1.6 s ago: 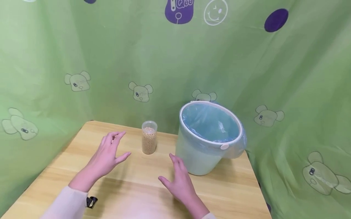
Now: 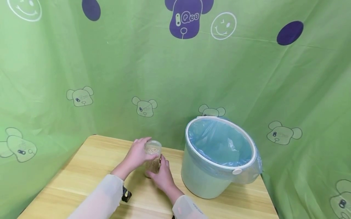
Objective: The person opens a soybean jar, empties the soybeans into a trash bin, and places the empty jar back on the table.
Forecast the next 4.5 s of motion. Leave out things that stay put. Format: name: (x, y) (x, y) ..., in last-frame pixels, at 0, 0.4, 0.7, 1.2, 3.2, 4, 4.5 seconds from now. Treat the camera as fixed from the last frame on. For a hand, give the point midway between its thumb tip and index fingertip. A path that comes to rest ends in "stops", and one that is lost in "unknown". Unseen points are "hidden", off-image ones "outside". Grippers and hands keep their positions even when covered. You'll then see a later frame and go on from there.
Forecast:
clear plastic jar: (154, 160) (155, 161) (156, 167) (159, 198) outside (178, 217) (178, 217)
clear round jar lid: (153, 147) (154, 148) (155, 155) (157, 181) outside (167, 201) (168, 200)
left hand: (163, 145) (164, 145) (166, 152) (167, 176) outside (183, 196) (184, 193)
right hand: (164, 161) (164, 161) (165, 167) (169, 194) outside (187, 217) (188, 217)

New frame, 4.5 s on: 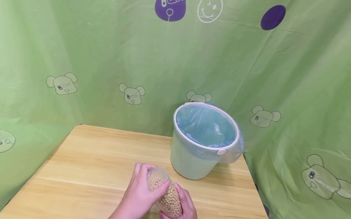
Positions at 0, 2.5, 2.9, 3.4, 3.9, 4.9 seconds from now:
clear plastic jar: (167, 195) (170, 218) (168, 208) (169, 201) (168, 198) (187, 193)
clear round jar lid: (157, 180) (161, 213) (160, 198) (160, 188) (160, 182) (127, 171)
left hand: (172, 175) (173, 210) (174, 197) (174, 184) (174, 177) (140, 164)

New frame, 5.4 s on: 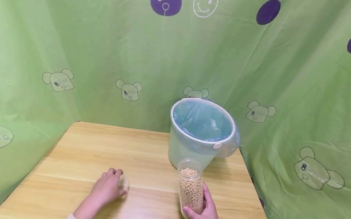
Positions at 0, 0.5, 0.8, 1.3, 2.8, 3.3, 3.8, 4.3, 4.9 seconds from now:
clear plastic jar: (191, 187) (196, 186) (200, 186) (213, 184) (236, 155) (241, 153) (242, 147) (245, 145) (244, 142)
clear round jar lid: (121, 184) (119, 190) (119, 190) (119, 193) hidden hidden hidden hidden hidden
left hand: (134, 181) (134, 187) (136, 186) (154, 157) (191, 120) stops
right hand: (200, 191) (204, 191) (208, 190) (219, 187) (247, 162) (255, 158) (258, 154) (263, 152) (268, 151)

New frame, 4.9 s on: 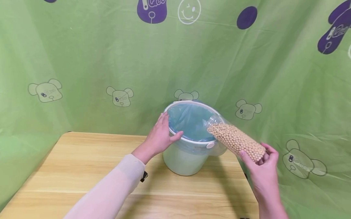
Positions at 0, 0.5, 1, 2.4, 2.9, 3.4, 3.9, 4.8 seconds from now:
clear plastic jar: (236, 139) (235, 137) (235, 136) (232, 134) (232, 134) stops
right hand: (258, 147) (258, 143) (259, 141) (258, 137) (258, 136) (258, 135) stops

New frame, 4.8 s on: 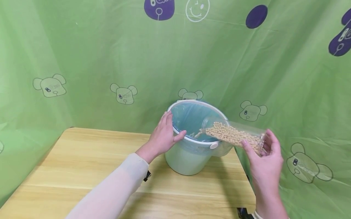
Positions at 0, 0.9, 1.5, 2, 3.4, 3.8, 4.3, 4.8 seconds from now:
clear plastic jar: (234, 134) (232, 132) (233, 130) (232, 129) (230, 125) (234, 120) (232, 129) (240, 131)
right hand: (262, 134) (259, 129) (257, 125) (255, 123) (255, 117) (263, 116) (260, 125) (274, 132)

